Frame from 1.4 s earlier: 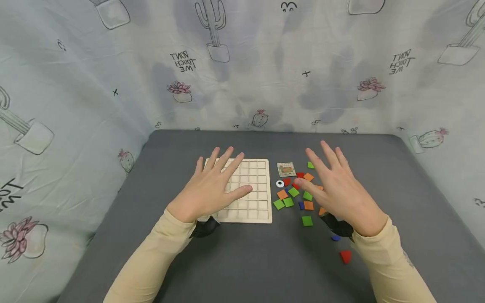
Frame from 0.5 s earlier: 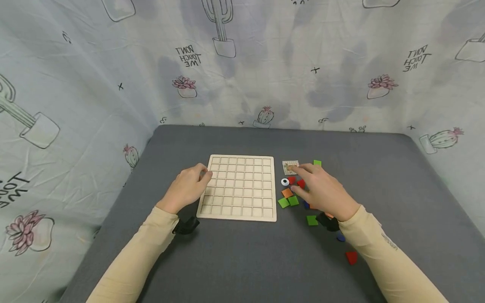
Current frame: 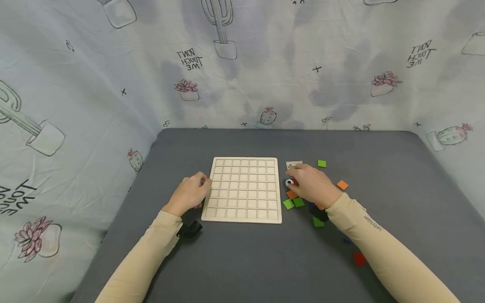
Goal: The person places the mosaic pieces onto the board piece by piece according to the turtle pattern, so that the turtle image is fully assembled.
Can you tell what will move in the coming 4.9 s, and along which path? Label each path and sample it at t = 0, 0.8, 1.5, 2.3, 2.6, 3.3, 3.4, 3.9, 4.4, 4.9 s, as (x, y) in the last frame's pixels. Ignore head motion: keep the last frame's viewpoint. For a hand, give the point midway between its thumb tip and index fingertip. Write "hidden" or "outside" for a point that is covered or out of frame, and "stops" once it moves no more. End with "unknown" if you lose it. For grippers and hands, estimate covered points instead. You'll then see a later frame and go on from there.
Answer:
white round eye piece: (289, 182) (288, 182) (279, 178) (248, 173) (241, 170) (222, 166) (221, 167) stops
right hand: (287, 182) (283, 183) (274, 182) (243, 175) (235, 171) (217, 167) (215, 168) (211, 169) (212, 171) (218, 169)

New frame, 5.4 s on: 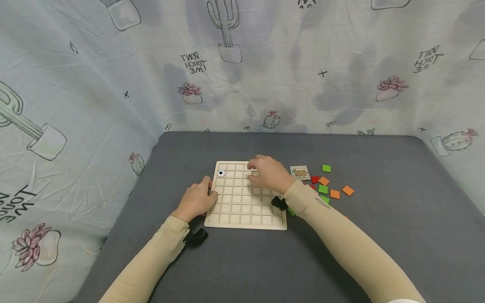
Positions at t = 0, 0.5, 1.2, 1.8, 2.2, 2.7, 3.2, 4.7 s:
red quarter-circle tile: (314, 179) (314, 179) (314, 179) (314, 179) (314, 179) (315, 178) (315, 178) (300, 176)
right hand: (246, 174) (272, 174) (299, 172) (306, 175) (308, 176) (309, 179) (312, 181) (296, 179)

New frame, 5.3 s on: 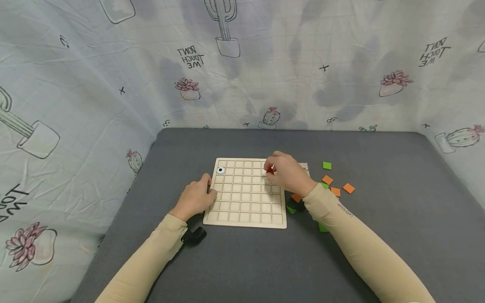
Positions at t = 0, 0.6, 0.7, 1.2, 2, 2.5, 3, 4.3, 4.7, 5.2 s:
red quarter-circle tile: (271, 170) (246, 169) (242, 168) (233, 167) (229, 170) stops
right hand: (265, 174) (241, 172) (237, 171) (228, 170) (224, 173) (224, 172) (233, 168) (308, 163) (320, 161) (325, 163)

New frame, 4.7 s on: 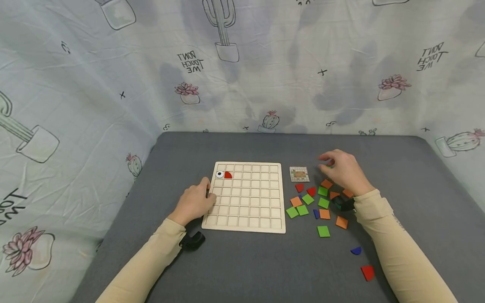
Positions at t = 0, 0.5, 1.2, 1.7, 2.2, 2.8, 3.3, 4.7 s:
green square tile: (326, 169) (326, 169) (327, 169) (326, 170) (327, 171) (325, 168) (304, 168) (233, 175)
right hand: (319, 165) (324, 167) (321, 172) (322, 174) (322, 173) (321, 171) (299, 171) (227, 179)

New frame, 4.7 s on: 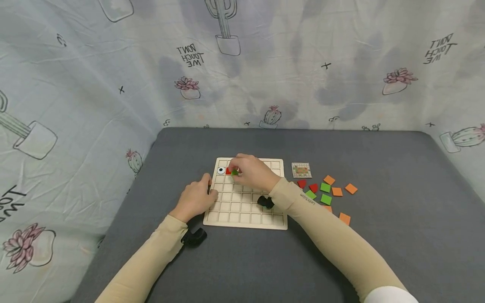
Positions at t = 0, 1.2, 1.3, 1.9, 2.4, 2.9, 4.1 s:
green square tile: (235, 172) (219, 177) stops
right hand: (229, 175) (213, 180) (214, 180) (218, 178) (230, 182) (246, 183) (301, 179)

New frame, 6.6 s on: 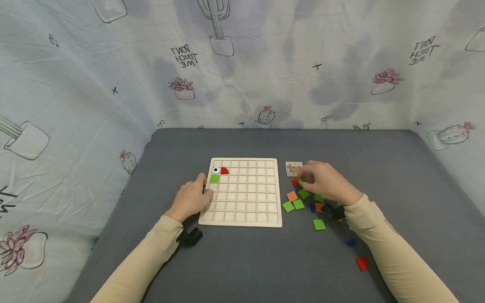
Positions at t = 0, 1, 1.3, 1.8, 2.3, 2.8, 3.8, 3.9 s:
green square tile: (302, 180) (252, 173) (237, 173) (229, 174) (225, 174) stops
right hand: (298, 184) (246, 177) (231, 176) (222, 177) (219, 178) (217, 178) (221, 179) (224, 178)

